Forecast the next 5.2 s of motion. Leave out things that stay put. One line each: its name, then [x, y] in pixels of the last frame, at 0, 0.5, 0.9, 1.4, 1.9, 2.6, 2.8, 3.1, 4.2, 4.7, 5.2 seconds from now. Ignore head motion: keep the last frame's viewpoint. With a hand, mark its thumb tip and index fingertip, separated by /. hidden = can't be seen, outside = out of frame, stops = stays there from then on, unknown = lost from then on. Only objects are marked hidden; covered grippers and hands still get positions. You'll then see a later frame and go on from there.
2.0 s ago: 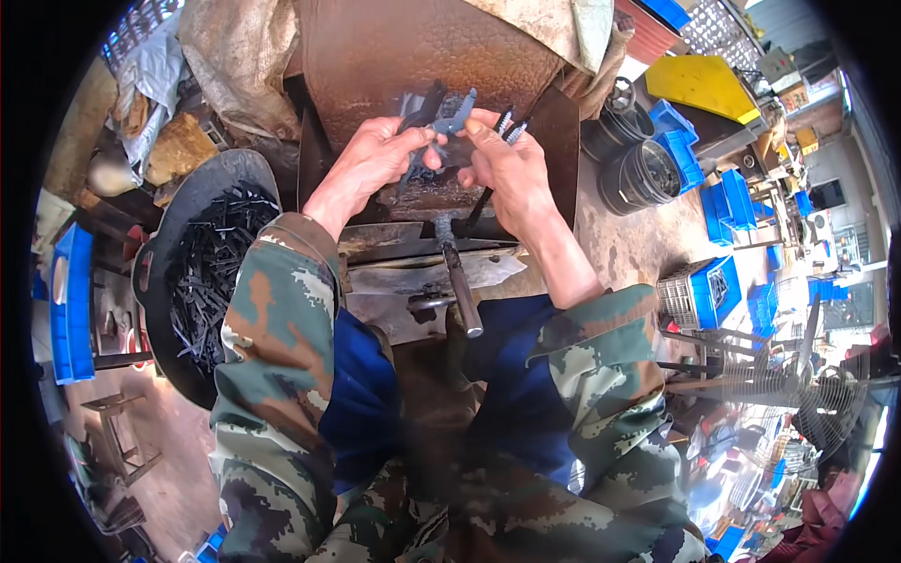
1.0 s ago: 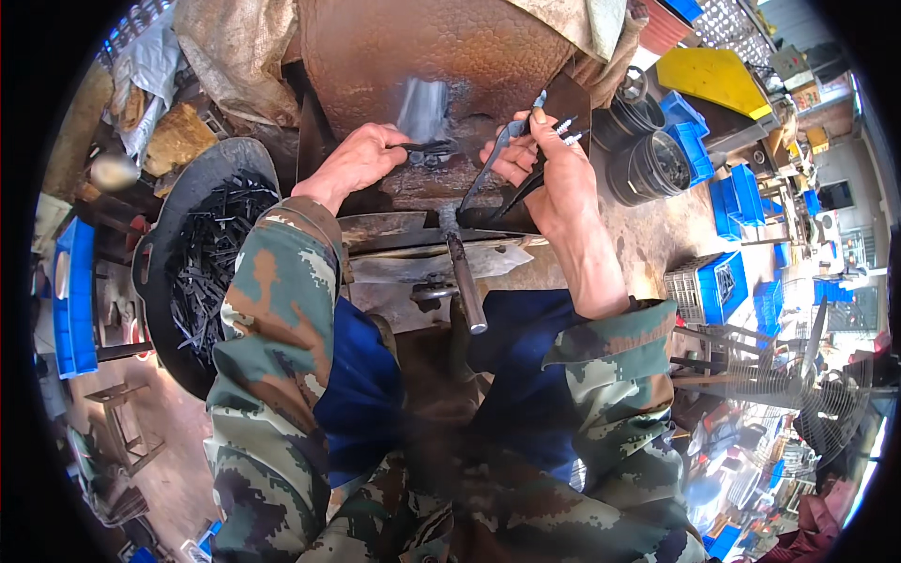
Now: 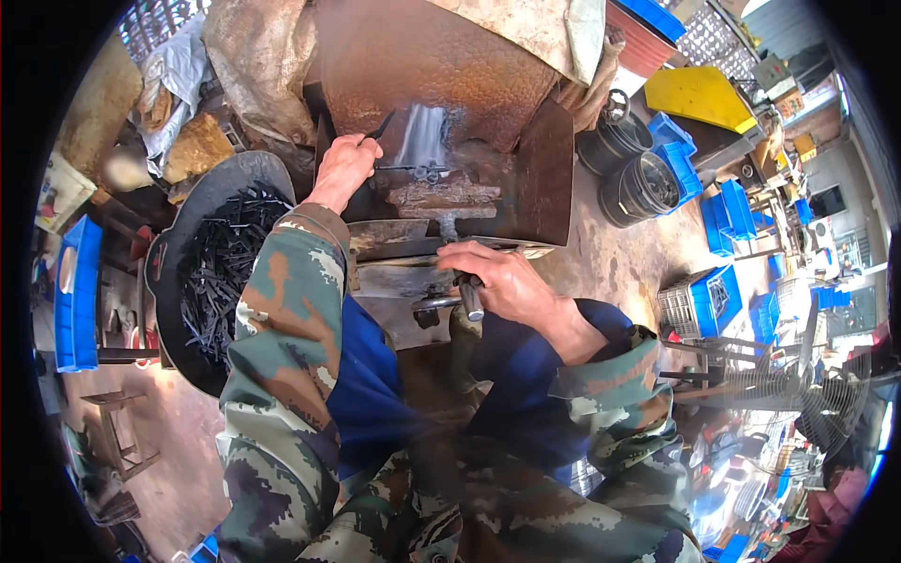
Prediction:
hinged grinding jig with steel lever: [448, 228] [442, 149] [447, 126] [445, 127] [447, 126] [453, 117] [446, 118] [456, 116] [481, 84] [485, 74] [488, 79]
bunch of dark scissor blades: [474, 280] [491, 126] [486, 74] [481, 70] [481, 70] [494, 62] [487, 68] [498, 66] [512, 63] [513, 60] [519, 59]
dark steel scissor blade: [376, 134] [351, 104] [369, 99] [373, 103] [377, 102] [388, 97] [387, 100] [413, 99] [450, 81] [454, 80] [458, 81]
left hand: [372, 147]/[373, 157] [351, 115]/[357, 119] [362, 111]/[367, 119] [365, 118]/[370, 130] [367, 118]/[371, 131] [377, 113]/[383, 120] [381, 113]/[382, 122] [408, 112]/[400, 111] [442, 95]/[452, 107] [447, 92]/[458, 95] [449, 92]/[458, 99]
right hand: [471, 287]/[446, 264] [447, 118]/[455, 116] [452, 68]/[460, 70] [448, 67]/[460, 67] [449, 65]/[464, 61] [456, 59]/[477, 58] [455, 63]/[463, 64] [461, 65]/[469, 62] [481, 64]/[486, 65] stops

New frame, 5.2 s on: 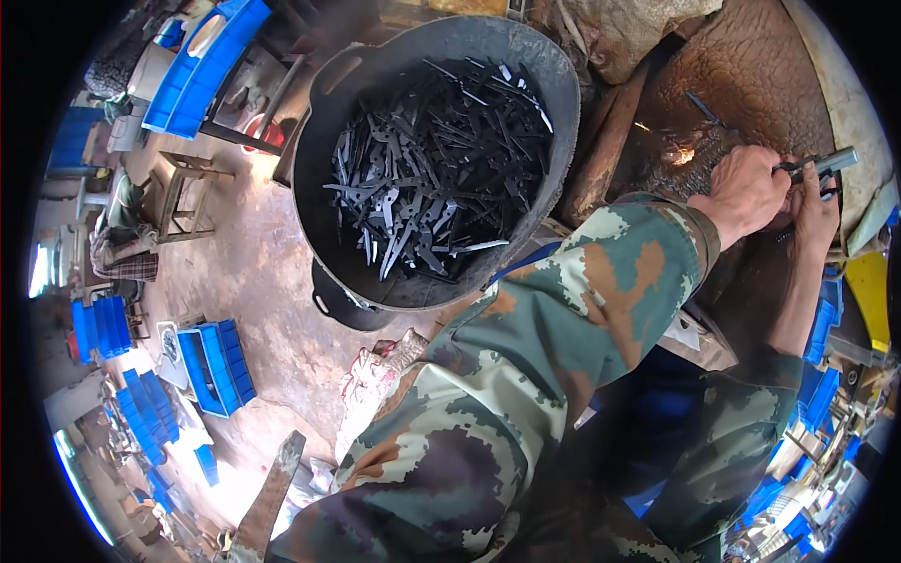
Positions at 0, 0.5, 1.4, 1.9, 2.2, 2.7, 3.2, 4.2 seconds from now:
hinged grinding jig with steel lever: [795, 176] [784, 175] [753, 260] [712, 312] [727, 328] stops
bunch of dark scissor blades: [826, 187] [820, 180] [805, 262] [685, 336] [760, 292] [771, 277] [782, 270] [753, 292]
dark steel scissor blade: [707, 114] [707, 114] [707, 114] [707, 114] [707, 114] [714, 223] [799, 269] [784, 284]
dark steel scissor blade: [790, 169] [784, 167] [780, 169] [745, 188] [720, 205] [714, 208] [800, 248] [700, 208]
left hand: [780, 172]/[775, 180] [770, 173]/[761, 175] [759, 170]/[749, 152] [714, 176]/[705, 166] [687, 190]/[682, 170] [678, 182]/[677, 173] [763, 224]/[753, 235] [653, 177]/[668, 174]
right hand: [805, 159]/[801, 160] [802, 152]/[797, 148] [775, 229]/[771, 216] [683, 344]/[676, 315] [743, 281]/[734, 272] [758, 255]/[749, 252] [780, 238]/[773, 226] [780, 247]/[764, 243]

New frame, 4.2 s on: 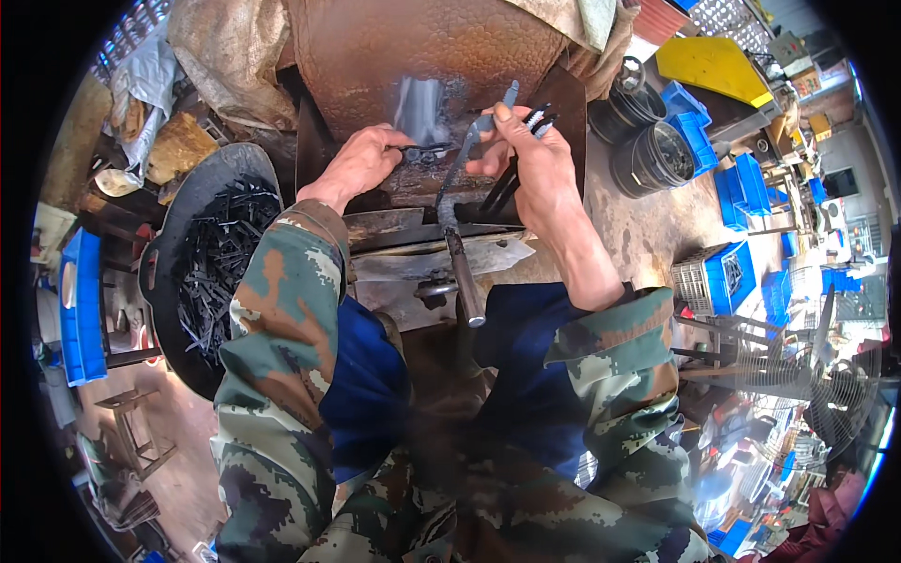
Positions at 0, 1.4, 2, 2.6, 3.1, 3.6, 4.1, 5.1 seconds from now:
hinged grinding jig with steel lever: [449, 222] [456, 196] [456, 192] [447, 163] [452, 108] [452, 95] [457, 93] [448, 83]
bunch of dark scissor blades: [514, 165] hidden hidden hidden [514, 46] [504, 18] [513, 16] [519, 18]
dark steel scissor blade: [424, 148] [387, 77] stops
left hand: [392, 157]/[407, 143] [426, 548]/[830, 484] [382, 386]/[809, 172] unknown
right hand: [499, 108]/[489, 120] [500, 313]/[471, 283] [499, 310]/[471, 288] [484, 247]/[480, 216] [466, 45]/[479, 48] [463, 15]/[468, 23] [470, 14]/[473, 20] [475, 13]/[481, 14]

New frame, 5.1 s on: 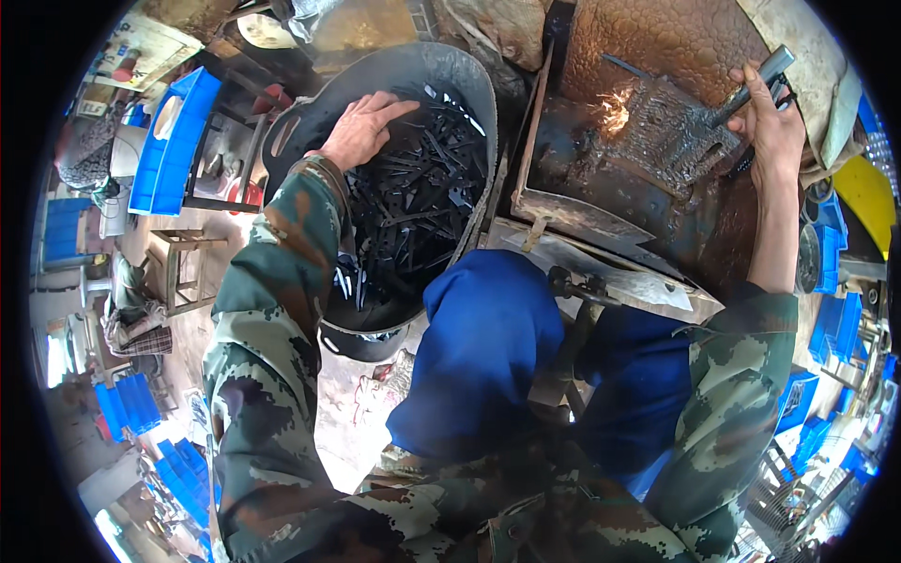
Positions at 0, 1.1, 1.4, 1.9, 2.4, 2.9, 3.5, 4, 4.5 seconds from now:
bunch of dark scissor blades: [779, 99] [773, 96] [774, 96] [769, 92] [762, 86] [766, 92] stops
dark steel scissor blade: hidden hidden hidden hidden [390, 191] [385, 164] [384, 171] [395, 226] [416, 189]
dark steel scissor blade: hidden hidden hidden hidden [355, 196] [352, 177] [363, 185] [372, 230] [386, 175]
left hand: [379, 131]/[414, 100] [372, 151]/[385, 138] [382, 174]/[390, 162] [390, 228]/[398, 212] [366, 201]/[376, 191] [370, 182]/[374, 174] [384, 194]/[382, 173] [404, 260]/[406, 242] [414, 214]/[417, 205]
right hand: [747, 69]/[743, 67] [748, 66]/[737, 65] [747, 68]/[734, 67] [744, 64]/[730, 69] [736, 62]/[722, 67] [744, 63]/[741, 67] [745, 62]/[733, 63] stops

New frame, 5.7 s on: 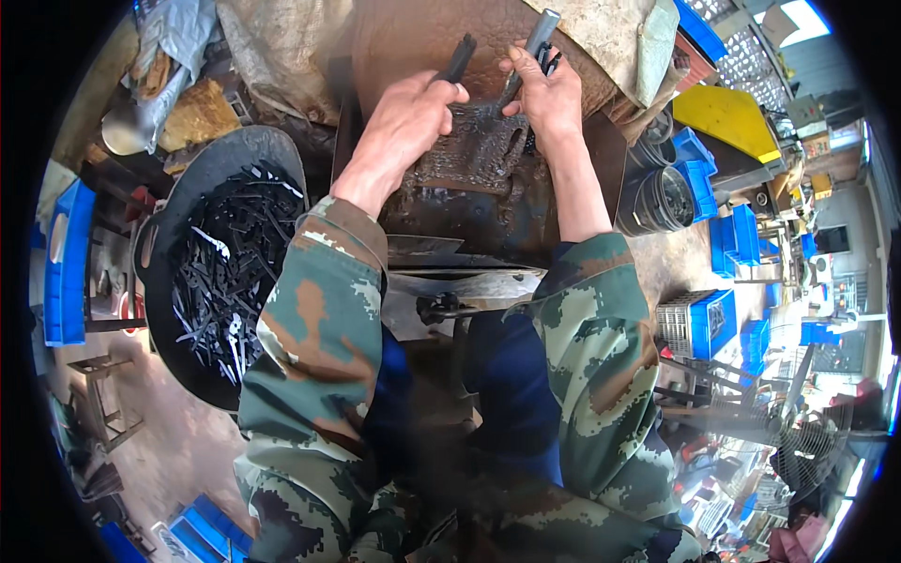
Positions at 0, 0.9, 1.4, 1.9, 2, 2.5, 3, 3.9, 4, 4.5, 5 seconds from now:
hinged grinding jig with steel lever: [493, 124] [492, 245] [492, 258] [492, 258] [492, 258] [492, 258] [492, 258] [489, 259] [489, 256] [480, 193] [531, 88]
bunch of dark scissor blades: [548, 65] [509, 299] [568, 219] [568, 173] [570, 172] [574, 181] [572, 220] [505, 302] [497, 303] [545, 165] [574, 69]
dark steel scissor blade: [420, 95] [420, 95] [455, 176] [497, 136] [513, 143] [519, 175] [544, 180] hidden hidden hidden hidden
dark steel scissor blade: [458, 68] [451, 107] [448, 165] [462, 127] [474, 132] [442, 146] [459, 171] [450, 169] stops
dark steel scissor blade: [450, 68] [442, 108] [440, 162] [477, 123] [493, 129] [432, 137] [450, 164] [426, 126] [425, 125] [426, 67] [534, 92]
left hand: [449, 87]/[461, 100] [452, 124]/[440, 123] [437, 179]/[431, 173] [485, 148]/[483, 159] [501, 152]/[502, 164] [430, 150]/[434, 157] [437, 174]/[443, 168] [415, 136]/[412, 127] [416, 133]/[415, 122] [419, 86]/[420, 77] [510, 107]/[509, 107]
right hand: [510, 48]/[513, 51] [509, 308]/[488, 287] [532, 217]/[524, 213] [544, 151]/[534, 146] [542, 148]/[532, 144] [547, 161]/[538, 162] [582, 168]/[564, 172] [498, 306]/[487, 285] [493, 312]/[481, 287] [493, 162]/[503, 152] [530, 60]/[534, 68]

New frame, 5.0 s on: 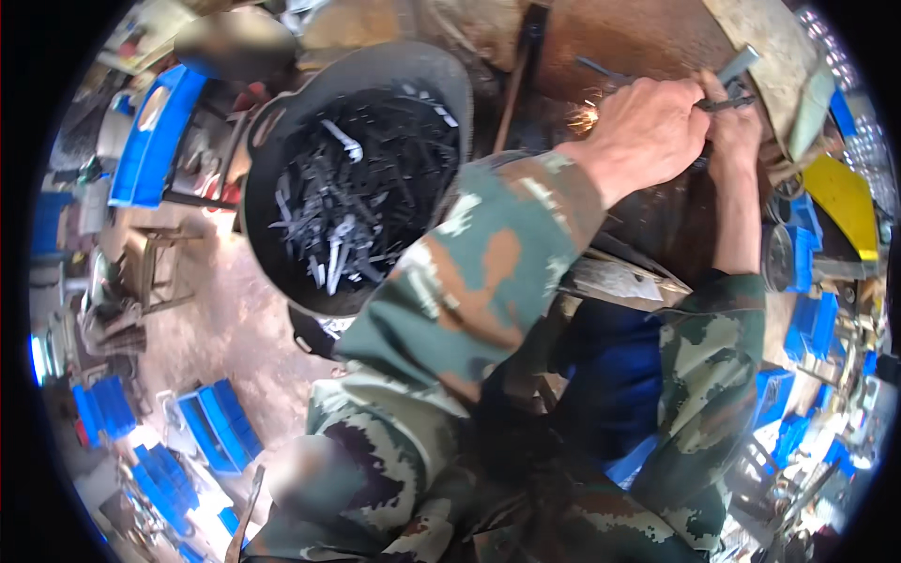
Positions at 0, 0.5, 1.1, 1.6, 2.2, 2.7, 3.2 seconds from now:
hinged grinding jig with steel lever: [700, 99] [645, 131] [624, 160] [616, 171] [633, 162] [641, 143] [630, 113]
bunch of dark scissor blades: [738, 96] [684, 147] hidden hidden hidden hidden hidden
left hand: [692, 109]/[687, 109] [784, 416]/[774, 401] unknown
right hand: [701, 72]/[701, 81] [690, 56]/[684, 70] [670, 51]/[670, 63] [691, 55]/[689, 72] [689, 54]/[683, 68] [680, 51]/[677, 64] [653, 50]/[653, 60]

